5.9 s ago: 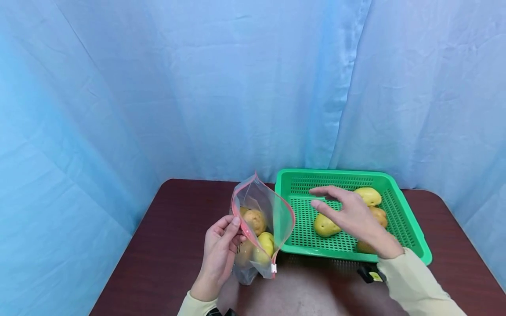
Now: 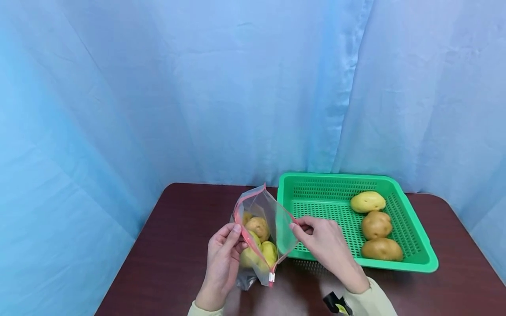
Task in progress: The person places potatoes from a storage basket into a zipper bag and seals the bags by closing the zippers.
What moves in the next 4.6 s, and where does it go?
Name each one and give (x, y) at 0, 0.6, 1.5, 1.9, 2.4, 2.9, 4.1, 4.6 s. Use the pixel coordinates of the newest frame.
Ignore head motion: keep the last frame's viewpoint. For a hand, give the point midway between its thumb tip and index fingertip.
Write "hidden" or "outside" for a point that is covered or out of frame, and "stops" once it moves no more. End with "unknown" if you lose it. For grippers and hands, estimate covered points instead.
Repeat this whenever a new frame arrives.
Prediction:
round brown potato: (383, 250) (383, 250) (383, 250) (383, 250) (358, 244) (355, 240) (339, 226) (319, 224)
right hand: (295, 225) (290, 217) (365, 216) (367, 227) (358, 236) (352, 236) (344, 221) (325, 222)

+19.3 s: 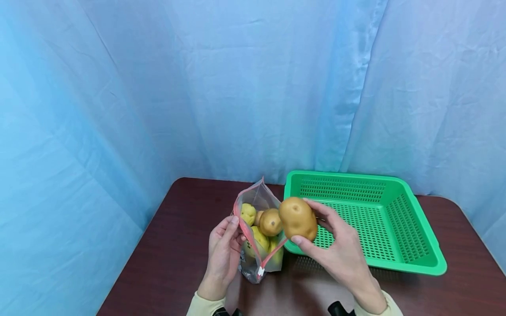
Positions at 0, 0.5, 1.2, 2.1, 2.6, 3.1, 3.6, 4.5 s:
oval brown potato: (298, 220) (275, 218) (261, 217) (248, 214) stops
left hand: (244, 218) (243, 218) (242, 218) (239, 218) (245, 216) (234, 195) (253, 174) (249, 180)
right hand: (303, 220) (280, 218) (264, 215) (263, 218) (277, 264) (266, 279) (267, 266) (293, 253)

